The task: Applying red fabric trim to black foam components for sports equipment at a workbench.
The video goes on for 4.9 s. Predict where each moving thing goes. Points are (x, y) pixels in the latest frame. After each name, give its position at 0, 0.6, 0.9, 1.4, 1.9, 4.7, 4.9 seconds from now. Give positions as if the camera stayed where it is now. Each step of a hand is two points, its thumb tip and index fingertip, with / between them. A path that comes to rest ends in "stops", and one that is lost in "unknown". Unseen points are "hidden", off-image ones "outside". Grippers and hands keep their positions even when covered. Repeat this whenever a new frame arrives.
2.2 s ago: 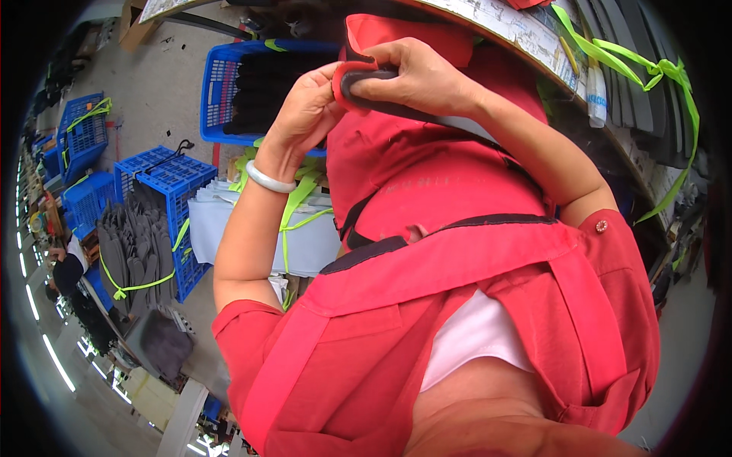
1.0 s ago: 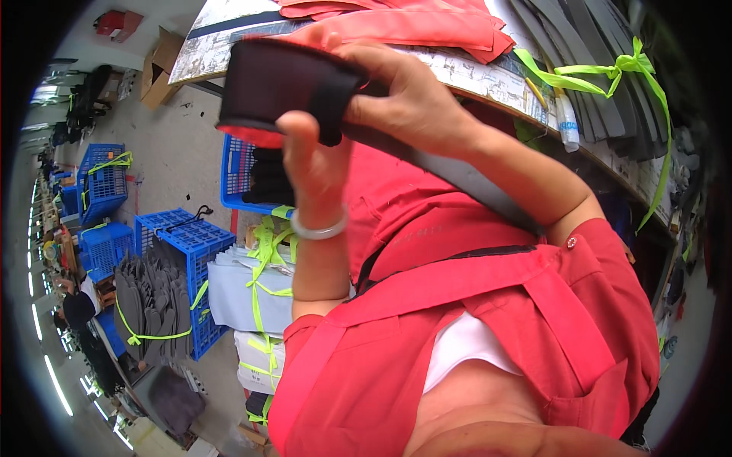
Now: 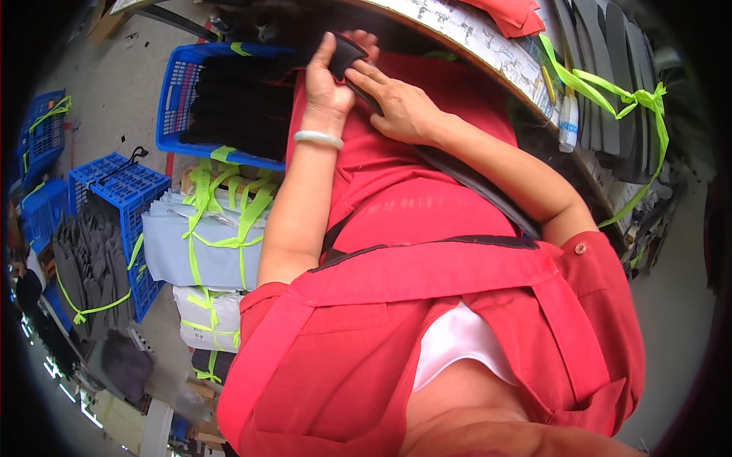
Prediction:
red and black fabric strap sleeve: (326, 51) (316, 52) (308, 46) (295, 49) (276, 43) (300, 43) (306, 45)
dark gray foam strip: (452, 167) (451, 161) (439, 147) (436, 154) (423, 127) (372, 109) (403, 124)
left hand: (326, 34)/(350, 36) (356, 44)/(361, 39) (345, 40)/(365, 44) (346, 53)/(353, 42) (349, 43)/(350, 42) (345, 53)/(348, 48) (337, 44)/(357, 43)
right hand: (377, 113)/(354, 74) (368, 104)/(354, 83) (368, 98)/(350, 77) (379, 115)/(356, 85) (359, 90)/(353, 78) (383, 116)/(357, 90) (371, 99)/(347, 74)

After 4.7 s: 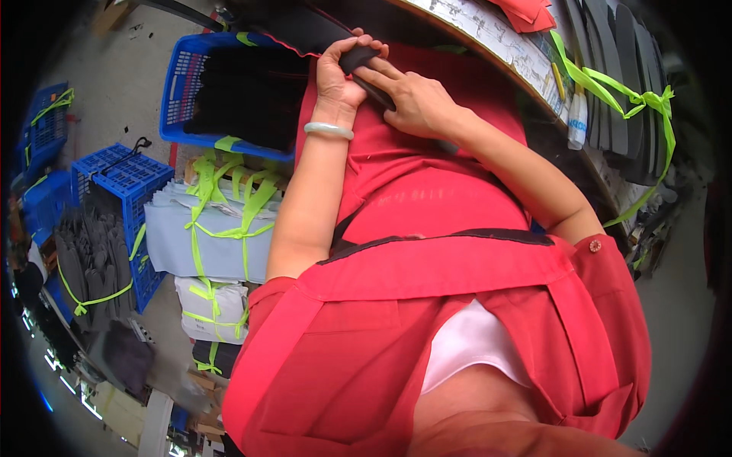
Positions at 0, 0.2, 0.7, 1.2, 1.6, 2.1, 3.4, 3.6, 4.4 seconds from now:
red and black fabric strap sleeve: (311, 29) (317, 31) (318, 31) (319, 29) (327, 26) (323, 31) (309, 33) (274, 35) (444, 10)
dark gray foam strip: (383, 97) (414, 113) (381, 95) (393, 95) (370, 77) (381, 87) hidden hidden hidden
left hand: (357, 40)/(360, 35) (349, 31)/(369, 30) (351, 35)/(358, 30) (346, 27)/(359, 29) (342, 24)/(373, 28) (350, 32)/(359, 31) (343, 36)/(354, 35) (319, 54)/(331, 47) (412, 125)/(414, 158)
right hand: (394, 105)/(368, 78) (382, 86)/(358, 61) (388, 97)/(363, 69) (375, 88)/(363, 72) (387, 86)/(361, 60) (399, 98)/(371, 72) (360, 70)/(353, 69) (361, 95)/(344, 91) outside

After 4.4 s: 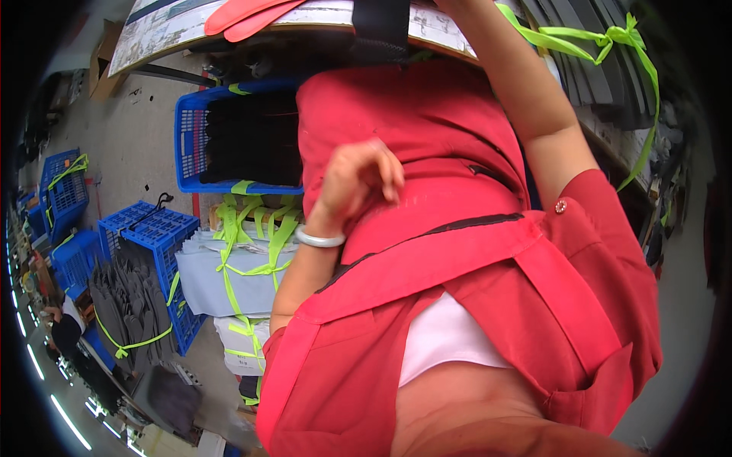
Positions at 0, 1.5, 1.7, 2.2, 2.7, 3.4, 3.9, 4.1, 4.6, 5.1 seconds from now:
red and black fabric strap sleeve: (381, 23) (232, 109) (226, 103) (253, 113) (255, 134) (276, 109) (349, 86) (375, 95) (405, 110) (416, 117)
left hand: (375, 133)/(387, 162) (282, 105)/(283, 100) (288, 104)/(290, 98) (297, 118)/(294, 105) (244, 113)/(247, 111) (221, 93)/(224, 91) (306, 73)/(300, 68) (330, 79)/(323, 70) (330, 95)/(327, 85) (334, 99)/(338, 92)
right hand: outside (347, 129)/(365, 138) (324, 92)/(328, 102) (320, 113)/(341, 112) (341, 143)/(363, 135) (374, 106)/(388, 102) (366, 71)/(369, 68) (347, 71)/(352, 68) (344, 76)/(353, 77) (335, 86)/(340, 88)

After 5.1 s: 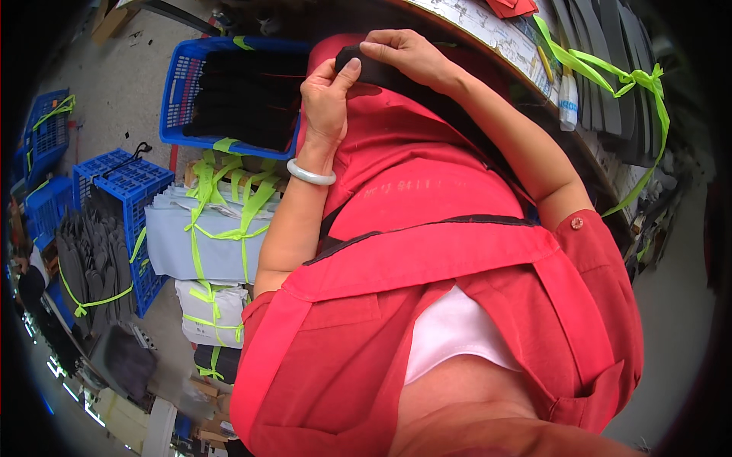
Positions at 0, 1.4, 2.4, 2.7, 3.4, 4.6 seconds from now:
red and black fabric strap sleeve: (435, 101) (259, 52) (335, 100) (341, 104) (344, 109) (341, 139)
left hand: (355, 63)/(359, 57) (243, 43)/(258, 6) (367, 85)/(371, 67) (372, 85)/(378, 70) (371, 98)/(375, 82) (381, 115)/(385, 70)
right hand: (360, 50)/(361, 54) (526, 38)/(535, 40) (411, 83)/(404, 73) (412, 87)/(394, 85) (409, 91)/(399, 84) (482, 19)/(479, 18)

